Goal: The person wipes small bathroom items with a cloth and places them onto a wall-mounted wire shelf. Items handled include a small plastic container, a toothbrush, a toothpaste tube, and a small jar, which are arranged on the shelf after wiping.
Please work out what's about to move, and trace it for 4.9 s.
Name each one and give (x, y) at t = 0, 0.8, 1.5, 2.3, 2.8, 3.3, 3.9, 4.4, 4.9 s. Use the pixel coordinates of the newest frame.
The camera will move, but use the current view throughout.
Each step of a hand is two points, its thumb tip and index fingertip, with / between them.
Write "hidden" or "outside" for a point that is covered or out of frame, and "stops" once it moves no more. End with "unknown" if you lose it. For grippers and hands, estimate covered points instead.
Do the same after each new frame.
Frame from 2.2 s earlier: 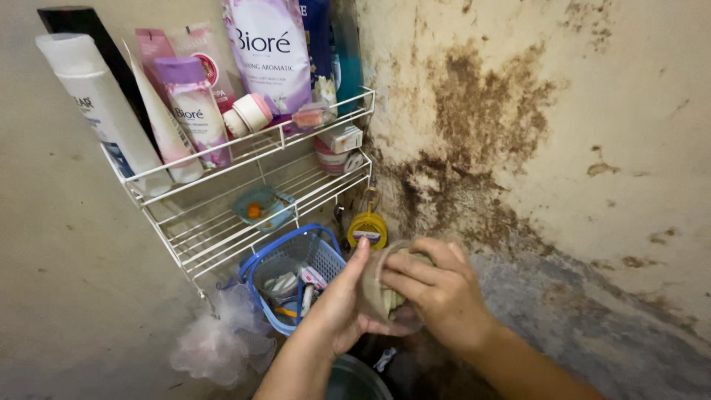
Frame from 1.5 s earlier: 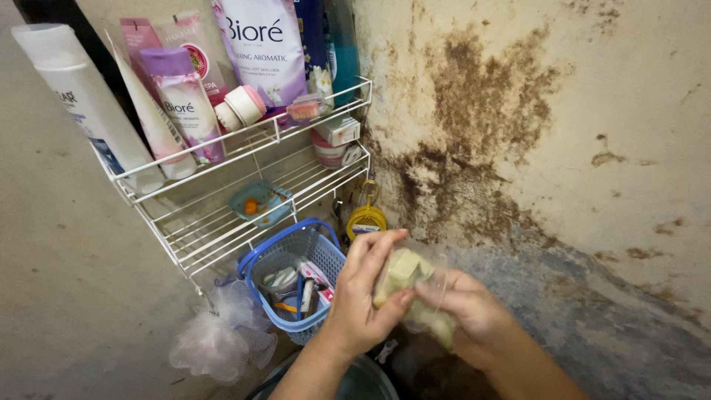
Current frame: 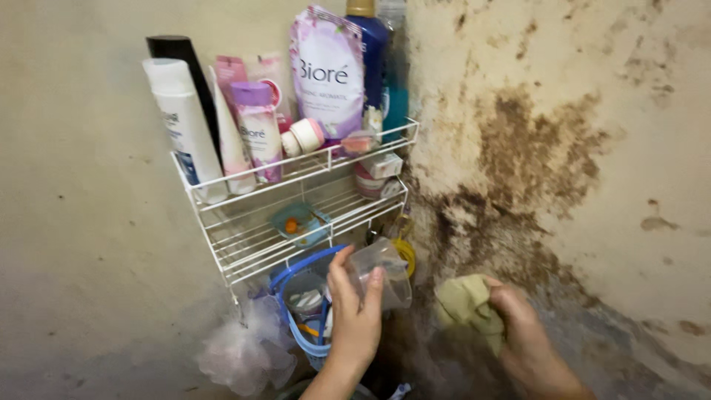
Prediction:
yellow-green cloth: (469, 308) (354, 203) (367, 220) (418, 266) (458, 314) (464, 326) (460, 329) (438, 292) (388, 275)
clear plastic container: (378, 278) (345, 190) (340, 209) stops
small white-capped tube: (328, 321) (328, 321) (328, 321) hidden hidden hidden (334, 185) (328, 195) (321, 205)
left hand: (378, 271)/(351, 247) (288, 221)/(271, 228) (285, 216)/(271, 222) (333, 307)/(321, 314) (328, 310)/(327, 312) (340, 309)/(330, 303) (331, 193)/(324, 190) (330, 195)/(330, 193) (360, 250)/(347, 230)
right hand: (479, 292)/(452, 278) (353, 197)/(355, 192) (349, 216)/(342, 198) (417, 242)/(405, 238) (465, 294)/(451, 297) (478, 304)/(462, 304) (475, 310)/(463, 307) (449, 270)/(437, 268) (397, 260)/(390, 250)

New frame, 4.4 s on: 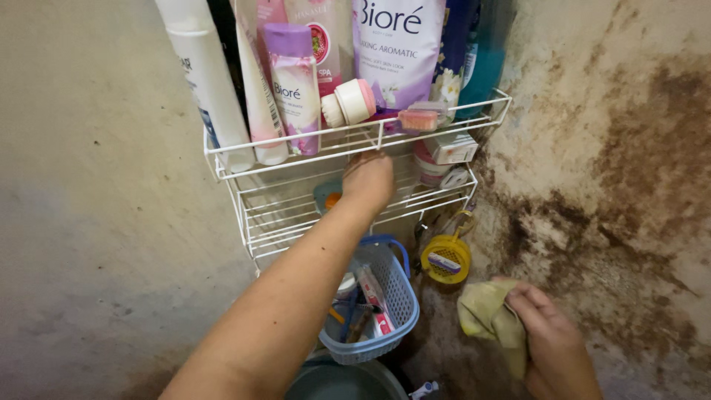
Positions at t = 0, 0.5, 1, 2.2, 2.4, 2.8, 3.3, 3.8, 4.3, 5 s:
yellow-green cloth: (493, 317) (434, 286) (319, 291) (282, 320) (276, 321) (264, 330) (270, 357) (318, 367) (341, 347) (442, 331)
small dark brown tube: (359, 324) (359, 324) (359, 324) (383, 172) (376, 183) stops
blue razor with teal strip: (349, 316) (349, 316) (349, 316) (349, 316) (349, 316) (349, 316) (341, 303) (319, 294) (329, 279) (424, 286)
left hand: (382, 174)/(383, 171) (404, 256)/(392, 229) (324, 310)/(301, 276) (286, 337)/(261, 304) (283, 339)/(257, 307) (272, 346)/(242, 316) (239, 356)/(249, 325) (307, 316)/(320, 299) (333, 283)/(341, 291) (430, 308)/(438, 299)
right hand: (514, 295)/(498, 287) (450, 271)/(442, 257) (362, 292)/(359, 287) (400, 180)/(412, 171) (386, 182)/(399, 172) (351, 310)/(344, 301) (357, 313)/(359, 303) (337, 318)/(345, 299) (348, 346)/(364, 331) (439, 330)/(458, 309)

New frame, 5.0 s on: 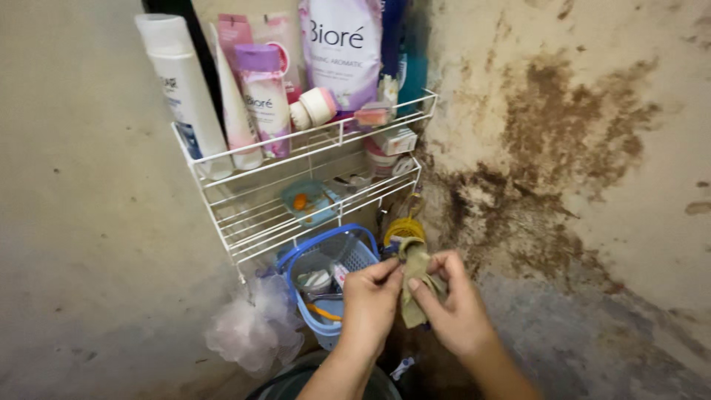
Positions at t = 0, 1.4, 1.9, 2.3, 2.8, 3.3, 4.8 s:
yellow-green cloth: (418, 283) (397, 277) (453, 295) (465, 297) (479, 298) (468, 307) (408, 266)
blue razor with teal strip: (397, 253) (375, 245) (341, 156) (349, 162) (350, 181) stops
blue razor with grey head: (323, 297) (323, 297) (323, 297) (323, 297) (323, 297) hidden (388, 305)
left hand: (405, 268)/(410, 262) (379, 243)/(385, 239) (343, 161)/(338, 154) (347, 165)/(346, 159) (344, 248)/(348, 246) (341, 292)/(339, 291) (389, 306)/(397, 288)
right hand: (415, 283)/(427, 263) (393, 290)/(393, 250) (440, 296)/(447, 266) (453, 297)/(462, 268) (466, 300)/(471, 269) (454, 305)/(458, 277) (412, 276)/(403, 257)

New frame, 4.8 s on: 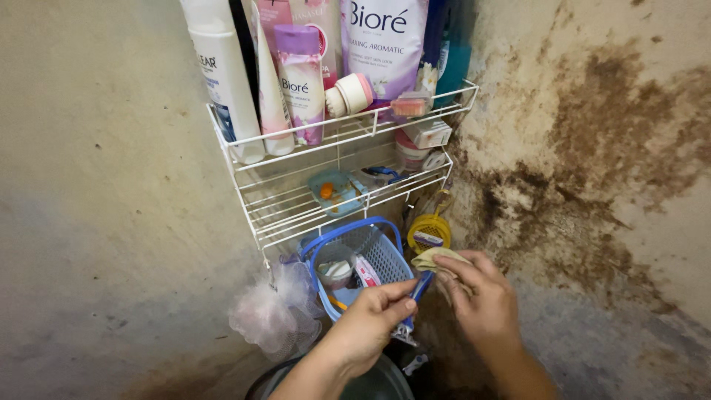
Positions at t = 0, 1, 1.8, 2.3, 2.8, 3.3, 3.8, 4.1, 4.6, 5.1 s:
yellow-green cloth: (440, 264) (492, 282) (533, 306) (515, 314) (510, 311) (501, 313) (446, 286) (432, 281) (430, 282) (434, 310)
blue razor with grey head: (413, 302) (374, 188) (391, 181) stops
orange razor: (338, 303) (338, 303) (338, 303) (352, 295) (365, 286) (378, 278) (405, 267) (421, 273) (411, 283) (400, 279)
left hand: (415, 303)/(424, 285) (374, 197)/(368, 195) (370, 174)/(353, 186) (350, 314)/(349, 297) (348, 315)/(348, 299) (369, 279)/(364, 273) (402, 276)/(412, 268) (413, 301)/(423, 291) (407, 281)/(416, 283) (392, 284)/(409, 275)
right hand: (443, 276)/(436, 254) (493, 281)/(496, 261) (530, 301)/(533, 284) (513, 308)/(514, 292) (504, 308)/(505, 293) (503, 309)/(503, 294) (447, 293)/(447, 267) (432, 294)/(426, 272) (436, 287)/(429, 266) (433, 323)/(421, 299)

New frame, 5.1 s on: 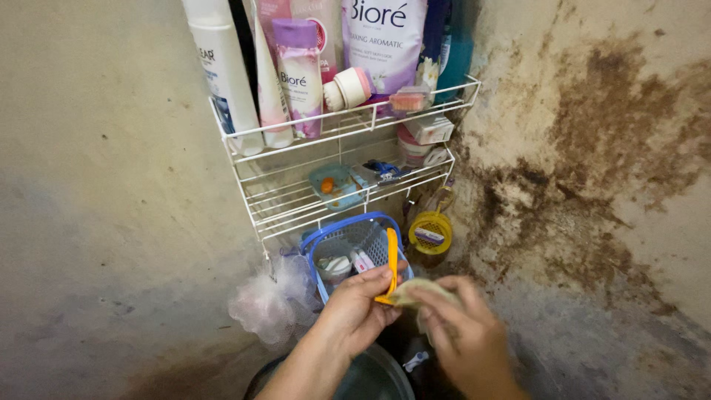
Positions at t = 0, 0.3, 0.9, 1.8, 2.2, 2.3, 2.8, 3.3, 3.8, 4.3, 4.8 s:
yellow-green cloth: (424, 297) (425, 275) (477, 270) (513, 307) (510, 315) (504, 313) (500, 316) (450, 282) (458, 277) (501, 299) (518, 322)
orange razor: (392, 267) (414, 285) (403, 244) (365, 159) stops
small white cap: hidden hidden hidden (358, 298) (358, 298) (358, 298) (375, 281) (389, 267) (390, 229) (384, 158) (391, 166)
left hand: (386, 273)/(403, 265) (409, 291)/(421, 292) (393, 265)/(398, 256) (367, 155)/(351, 136) (358, 225)/(357, 222) (363, 275)/(361, 268) (366, 312)/(365, 301) (385, 265)/(388, 266) (392, 232)/(386, 231) (390, 148)/(378, 146) (357, 268)/(356, 270)
right hand: (423, 309)/(411, 286) (432, 286)/(420, 264) (483, 264)/(479, 244) (512, 304)/(510, 287) (509, 307)/(508, 292) (506, 306)/(503, 292) (500, 310)/(499, 293) (458, 283)/(458, 254) (461, 268)/(461, 245) (509, 289)/(514, 272) (525, 309)/(527, 291)

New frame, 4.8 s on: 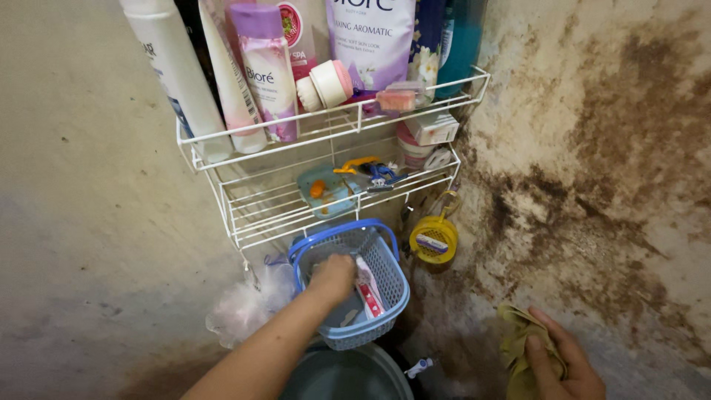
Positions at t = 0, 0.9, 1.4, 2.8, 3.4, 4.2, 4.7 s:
yellow-green cloth: (524, 351) (518, 355) (505, 330) (388, 301) (410, 267) (469, 303) (457, 232)
red and white toothpaste tube: (368, 290) (374, 302) (358, 317) outside outside (430, 213) (442, 159)
left hand: (353, 275)/(353, 276) (365, 282)/(374, 278) (389, 264)/(378, 259) (381, 285)/(408, 281) (396, 290)/(419, 281) (403, 201)/(397, 190) (358, 164)/(360, 156)
right hand: (533, 337)/(538, 315) (527, 350)/(531, 325) (521, 328)/(525, 295) (384, 325)/(384, 288) (423, 288)/(419, 251) (468, 259)/(456, 260) (463, 197)/(477, 186)

